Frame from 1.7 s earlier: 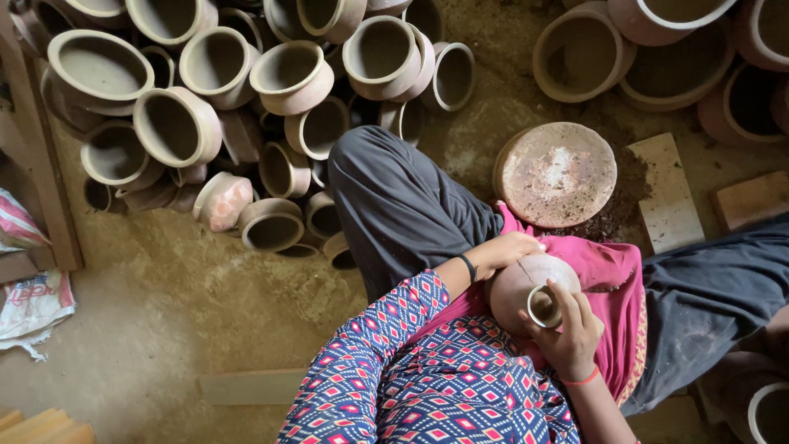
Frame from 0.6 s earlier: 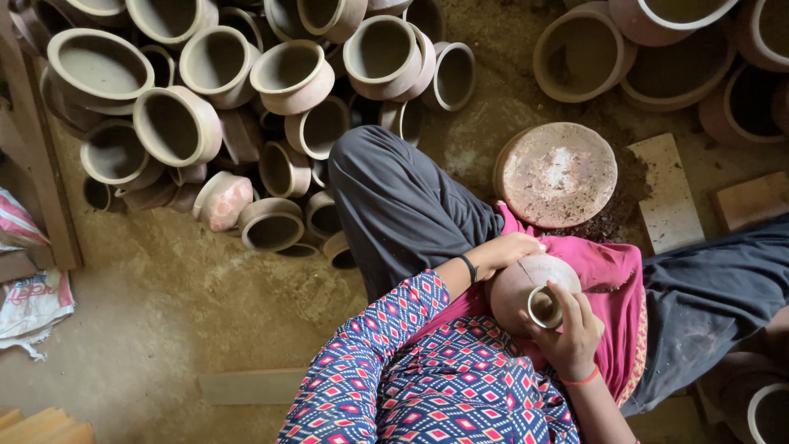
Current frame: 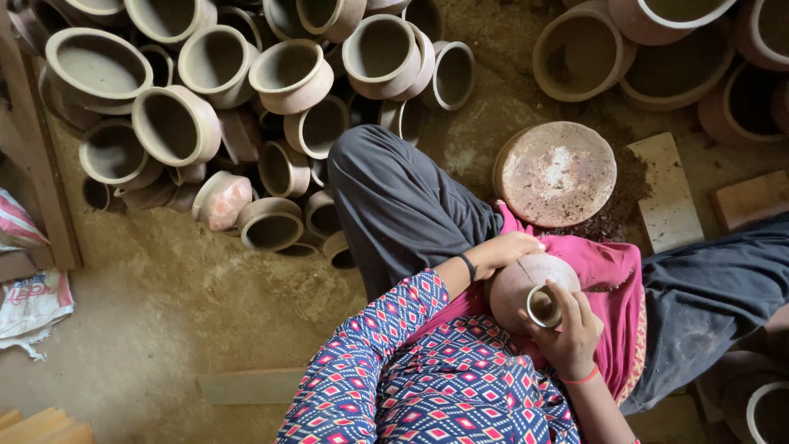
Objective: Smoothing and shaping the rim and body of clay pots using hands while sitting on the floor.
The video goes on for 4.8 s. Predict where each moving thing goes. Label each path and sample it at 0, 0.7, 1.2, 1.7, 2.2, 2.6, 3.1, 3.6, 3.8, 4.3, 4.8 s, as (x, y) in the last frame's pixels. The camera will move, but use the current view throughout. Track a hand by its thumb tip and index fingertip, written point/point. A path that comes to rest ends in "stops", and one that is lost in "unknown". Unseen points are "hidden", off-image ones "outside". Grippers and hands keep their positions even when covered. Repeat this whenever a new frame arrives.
small ring-shaped scraping tool: (545, 306) (551, 310) (564, 307) (556, 310) (557, 303) (559, 322) (568, 318) (587, 320) (577, 297) (564, 271) (556, 261)
left hand: (542, 247)/(545, 258) (548, 251)/(548, 262) (566, 247)/(557, 261) (564, 262)/(564, 267) (564, 258)/(564, 265) (565, 259)/(563, 267) (563, 258)/(562, 266) (556, 251)/(549, 264) (554, 248)/(558, 259) (556, 249)/(563, 263) (542, 226)/(559, 270)
right hand: (521, 308)/(552, 280) (524, 313)/(559, 285) (553, 307)/(581, 283) (537, 321)/(570, 288) (544, 308)/(575, 277) (542, 336)/(572, 298) (548, 331)/(574, 297) (564, 332)/(591, 296) (563, 307)/(589, 271) (552, 283)/(579, 246) (543, 272)/(574, 239)

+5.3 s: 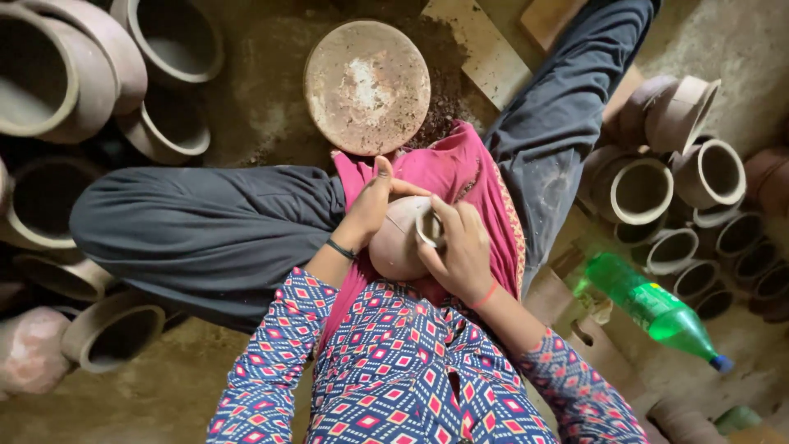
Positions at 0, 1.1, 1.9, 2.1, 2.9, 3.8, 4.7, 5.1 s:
small round clay pot: (404, 237) (411, 230) (387, 213) (391, 219) (396, 225) (394, 228) (409, 231) (420, 250)
small ring-shaped scraping tool: (432, 227) (482, 262) (461, 253) (443, 260) (410, 260) (428, 270) (422, 285) (432, 217)
left hand: (380, 159)/(426, 198) (366, 148)/(417, 186) (352, 175)/(379, 175) (365, 178)/(392, 182) (376, 188)/(389, 189) (379, 190)/(393, 193) (379, 193)/(405, 194) (410, 212)/(418, 202)
right hand: (422, 238)/(436, 196) (475, 268)/(484, 237) (449, 262)/(458, 225) (428, 267)/(443, 227) (390, 268)/(405, 229) (411, 271)/(424, 240) (410, 280)/(411, 248) (425, 219)/(428, 184)

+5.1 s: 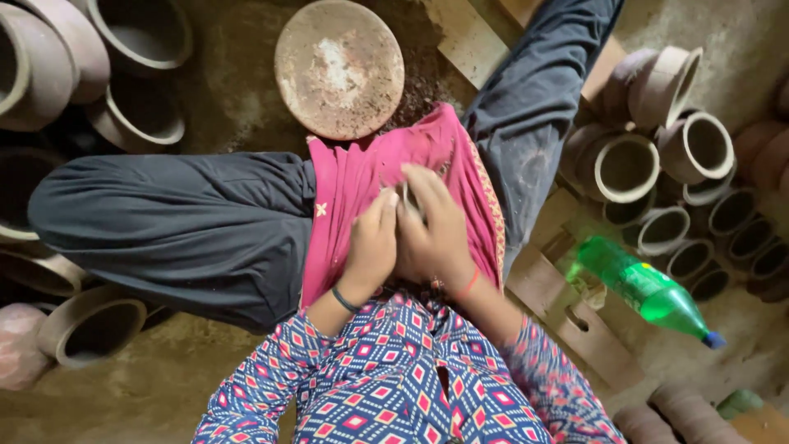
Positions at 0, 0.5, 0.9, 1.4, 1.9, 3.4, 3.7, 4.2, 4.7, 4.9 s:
small round clay pot: (402, 237) (394, 220) (398, 217) (410, 229) (399, 223) (413, 238) (414, 224) (412, 240) (397, 230) (398, 230)
small ring-shaped scraping tool: (411, 201) (418, 264) (411, 263) (446, 191) (418, 262) (422, 202) (426, 279) (406, 182) (461, 234) (420, 277)
left hand: (389, 198)/(400, 187) (362, 181)/(386, 179) (359, 187)/(386, 179) (372, 188)/(393, 178) (358, 190)/(386, 181) (387, 198)/(402, 186) (371, 194)/(393, 185) (374, 203)/(394, 191) (349, 203)/(369, 202) (348, 208)/(373, 206)
right hand: (404, 204)/(406, 167) (401, 261)/(406, 235) (397, 251)/(399, 231) (435, 198)/(433, 162) (412, 258)/(416, 233) (421, 209)/(430, 173) (426, 284)/(428, 246) (406, 184)/(404, 174) (438, 246)/(460, 207) (397, 283)/(416, 251)

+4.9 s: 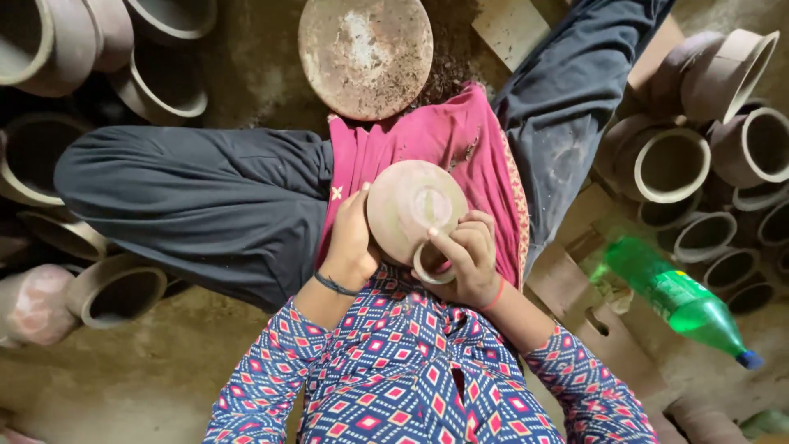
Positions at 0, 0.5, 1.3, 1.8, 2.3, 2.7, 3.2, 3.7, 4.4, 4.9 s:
small round clay pot: (414, 212) (421, 212) (439, 246) (421, 248) (409, 232) (419, 235) (445, 229) (412, 222) (404, 226) (406, 226)
small ring-shaped scraping tool: (435, 261) (424, 239) (520, 167) (517, 245) (512, 222) (504, 264) (493, 183) (438, 216) (420, 211) (420, 207)
left hand: (365, 186)/(391, 187) (381, 203)/(405, 187) (375, 203)/(414, 207) (359, 210)/(403, 203) (353, 209)/(398, 196) (370, 216)/(409, 202) (393, 235)/(386, 230) (392, 193)/(422, 203) (397, 191)/(425, 196) (393, 188)/(422, 193)
right hand: (411, 266)/(433, 234) (401, 247)/(426, 208) (541, 166)/(516, 148) (510, 273)/(512, 204) (529, 248)/(500, 185) (491, 285)/(499, 222) (526, 180)/(475, 165) (415, 246)/(452, 182) (397, 231)/(423, 174) (394, 229)/(422, 170)

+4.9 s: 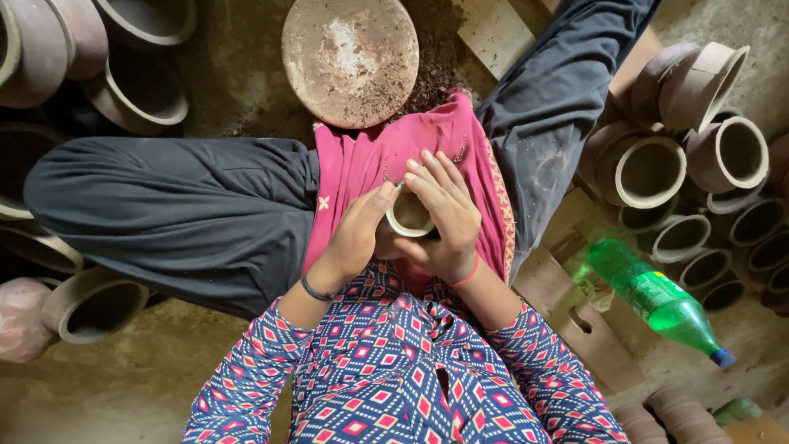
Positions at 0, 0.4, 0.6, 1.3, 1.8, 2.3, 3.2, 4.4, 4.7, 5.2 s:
small round clay pot: (397, 228) (397, 228) (400, 228) (408, 184) (416, 195) (394, 177) (402, 187) (385, 180) (385, 180) (377, 177)
small ring-shaped scraping tool: (411, 210) (414, 212) (422, 213) (497, 227) (458, 210) (441, 195) (446, 201) (422, 189) (427, 189) (410, 216)
left hand: (384, 190)/(413, 193) (389, 196)/(411, 201) (403, 242)/(418, 189) (414, 224)/(401, 175) (419, 240)/(415, 189) (409, 218)/(398, 187) (420, 224)/(405, 188) (394, 217)/(387, 162) (393, 216)/(386, 162) (354, 172)/(373, 147)
right hand: (385, 232)/(412, 173) (390, 231)/(413, 178) (399, 228)/(418, 176) (485, 238)/(502, 190) (439, 230)/(454, 177) (427, 220)/(439, 169) (430, 221)/(444, 171) (396, 204)/(431, 152) (407, 209)/(432, 153) (395, 231)/(415, 182)

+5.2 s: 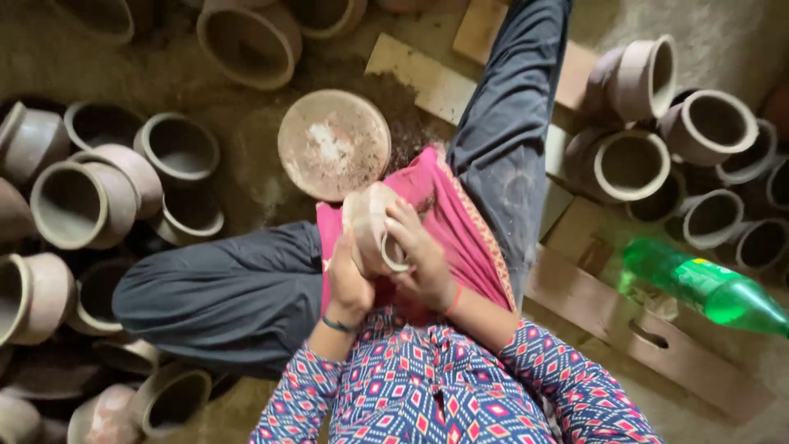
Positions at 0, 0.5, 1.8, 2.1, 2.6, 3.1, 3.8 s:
small round clay pot: (371, 227) (407, 247) (391, 241) (407, 256) (376, 283) (368, 258) (330, 283)
small ring-shaped scraping tool: (397, 250) (393, 198) (391, 207) (392, 208) (367, 262) (396, 274) (491, 255)
left hand: (348, 226)/(364, 204) (404, 275)/(406, 270) (377, 252)/(394, 253) (386, 264)/(391, 249) (364, 254)/(378, 241) (396, 312)/(392, 301) (317, 306)/(338, 286)
right hand: (389, 266)/(393, 221) (398, 196)/(386, 198) (389, 215)/(387, 180) (392, 209)/(385, 201) (358, 276)/(356, 236) (388, 286)/(389, 245) (483, 241)/(497, 230)

